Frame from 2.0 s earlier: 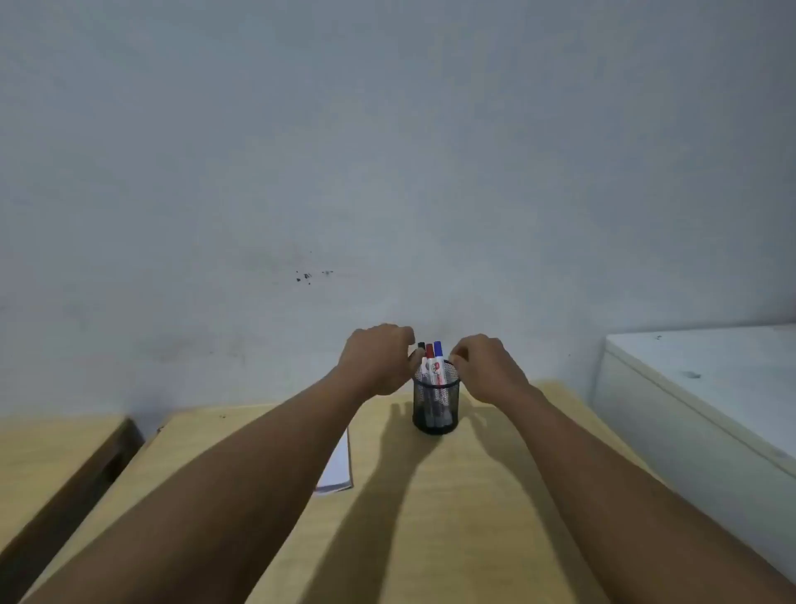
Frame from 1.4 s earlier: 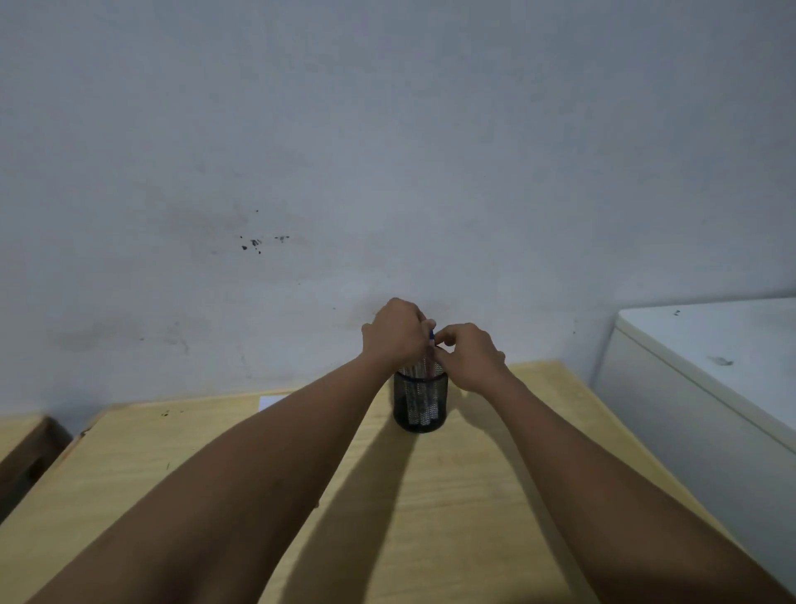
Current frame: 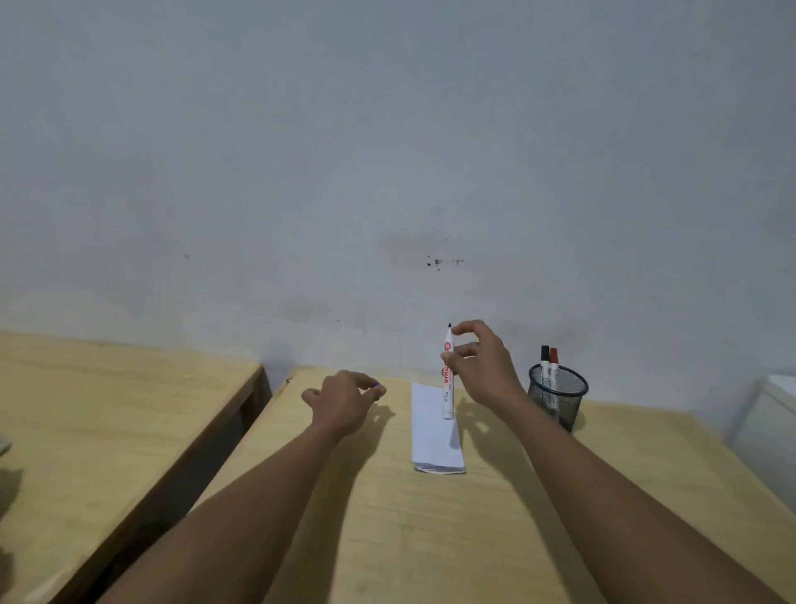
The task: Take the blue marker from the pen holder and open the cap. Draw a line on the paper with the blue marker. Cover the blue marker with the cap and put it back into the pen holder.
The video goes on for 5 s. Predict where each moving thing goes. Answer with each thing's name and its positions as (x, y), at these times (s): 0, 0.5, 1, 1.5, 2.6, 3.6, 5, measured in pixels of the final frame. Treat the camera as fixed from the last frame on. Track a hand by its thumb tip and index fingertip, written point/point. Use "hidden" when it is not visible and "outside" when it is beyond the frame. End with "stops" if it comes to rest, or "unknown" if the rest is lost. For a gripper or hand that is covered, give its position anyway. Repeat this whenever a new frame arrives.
blue marker: (448, 372) (434, 369) (442, 341) (439, 363) (453, 347) (559, 253) (569, 383)
blue marker cap: (379, 387) (376, 404) (375, 403) (373, 401) (373, 401) (488, 278) (569, 355)
left hand: (381, 380)/(380, 387) (380, 400)/(372, 399) (438, 440)/(420, 421) (432, 445)/(420, 418) (427, 424)/(419, 403) (485, 283)/(477, 275) (561, 349)/(559, 362)
right hand: (447, 354)/(451, 336) (444, 354)/(435, 343) (434, 351)/(436, 351) (424, 373)/(425, 376) (437, 353)/(436, 359) (516, 259)/(503, 273) (572, 363)/(565, 340)

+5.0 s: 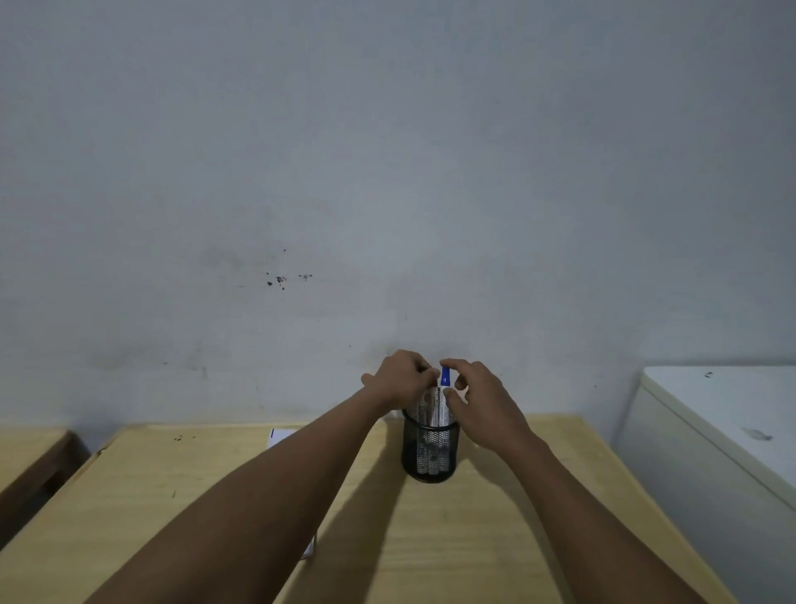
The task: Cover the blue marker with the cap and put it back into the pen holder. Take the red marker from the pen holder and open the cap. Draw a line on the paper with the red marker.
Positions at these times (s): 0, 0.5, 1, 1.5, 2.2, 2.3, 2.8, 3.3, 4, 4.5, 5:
red marker: (434, 417) (409, 322) (266, 335) (261, 397) (308, 411) (301, 404) (300, 413) (294, 413) (312, 403) (327, 390) (329, 371)
red marker cap: hidden (395, 288) (193, 324) (174, 400) (211, 481) hidden hidden hidden hidden (212, 467) (247, 380)
left hand: (437, 369)/(435, 385) (395, 265)/(402, 287) (197, 306)/(227, 322) (178, 379)/(186, 399) (235, 465)/(232, 428) (264, 477)/(265, 437) (275, 513)/(269, 474) (277, 512)/(273, 466) (275, 509)/(272, 466) (221, 456)/(220, 462) (249, 374)/(261, 371)
right hand: (447, 386)/(441, 358) (410, 352)/(418, 326) (242, 316)/(245, 312) (243, 399)/(254, 381) (285, 416)/(297, 413) (283, 411)/(291, 404) (279, 427)/(289, 427) (278, 427)/(284, 427) (298, 409)/(300, 411) (306, 389)/(313, 385) (294, 355)/(291, 363)

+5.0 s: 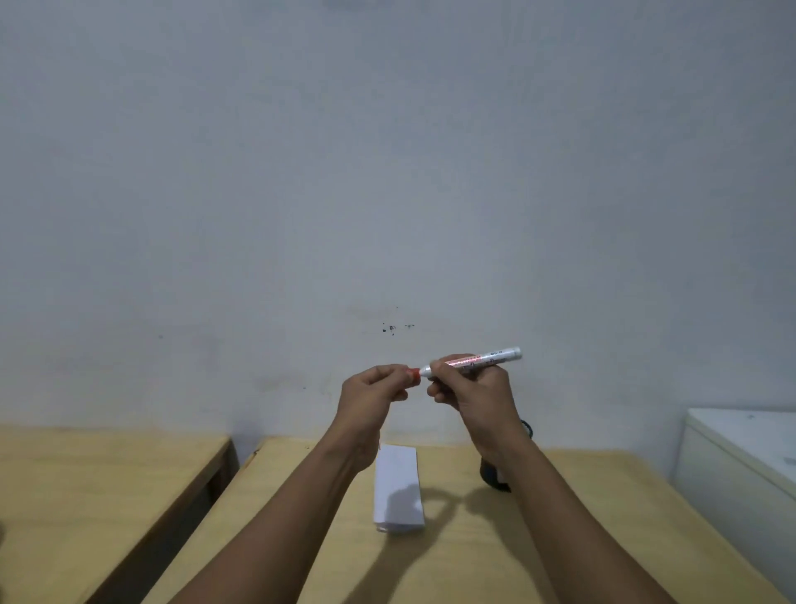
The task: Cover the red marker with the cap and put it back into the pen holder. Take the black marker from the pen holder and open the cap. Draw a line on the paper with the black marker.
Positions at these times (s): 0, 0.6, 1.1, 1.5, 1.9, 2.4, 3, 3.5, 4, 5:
red marker: (471, 362) (508, 351) (525, 391) (514, 431) (505, 430) stops
red marker cap: (413, 375) (482, 339) (528, 361) (513, 402) (503, 404) stops
black marker: (497, 434) (497, 434) (497, 434) (497, 433) (494, 405) (477, 336) (423, 368) (421, 419) (420, 433) (418, 443)
black marker cap: (495, 404) (495, 404) (495, 404) (492, 390) (488, 374) (433, 320) (379, 353) (346, 447) (345, 474) (345, 474)
left hand: (412, 373)/(415, 373) (493, 334)/(486, 333) (500, 385)/(487, 373) (492, 396)/(494, 393) (488, 360)/(489, 360) (430, 309)/(431, 312) (377, 342)/(381, 353) (348, 437)/(348, 436) (352, 468)/(344, 453) (411, 534)/(402, 491)
right hand: (435, 363)/(432, 369) (508, 349)/(524, 324) (520, 381)/(527, 346) (513, 406)/(508, 394) (526, 371)/(524, 366) (474, 331)/(474, 329) (416, 370)/(413, 354) (412, 421)/(417, 415) (405, 434)/(411, 431) (402, 454)/(406, 460)

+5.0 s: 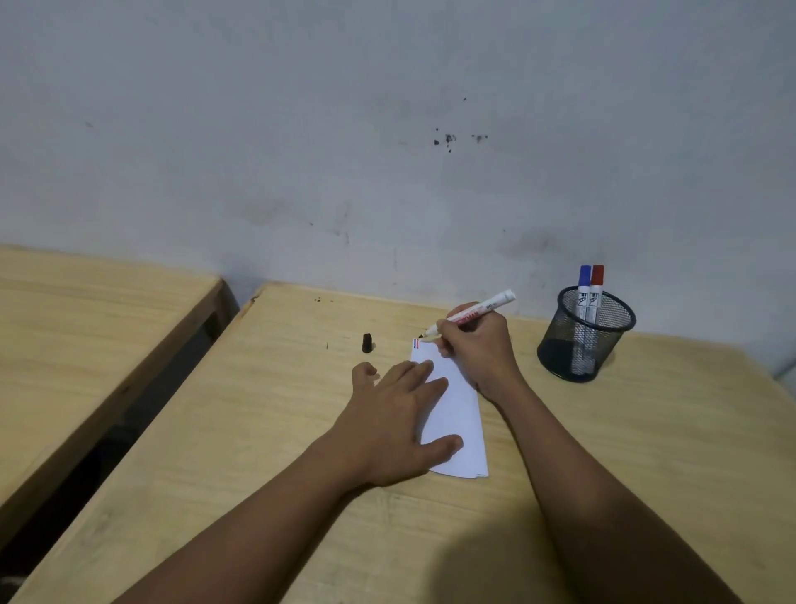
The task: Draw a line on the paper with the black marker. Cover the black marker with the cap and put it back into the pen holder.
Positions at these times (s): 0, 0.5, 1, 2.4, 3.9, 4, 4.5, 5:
black marker: (468, 315) (465, 315) (463, 315) (646, 231) (689, 264) (662, 277) (619, 311) (616, 322)
black marker cap: (367, 342) (367, 342) (367, 342) (471, 238) (685, 223) (658, 239) (616, 271) (625, 276)
black mesh pen holder: (585, 334) (585, 334) (585, 334) (585, 334) (605, 341) stops
left hand: (456, 433)/(442, 374) (456, 435)/(428, 362) (457, 434)/(429, 361) (466, 246)/(467, 234) (628, 345)/(588, 264) (618, 356)/(586, 272) (601, 336)/(587, 273) (612, 310)/(575, 235)
right hand: (444, 327)/(448, 334) (439, 324)/(443, 328) (437, 324)/(440, 327) (542, 227)/(542, 229) (653, 256)/(671, 208) (637, 264)/(644, 225) (612, 282)/(604, 268) (626, 254)/(623, 230)

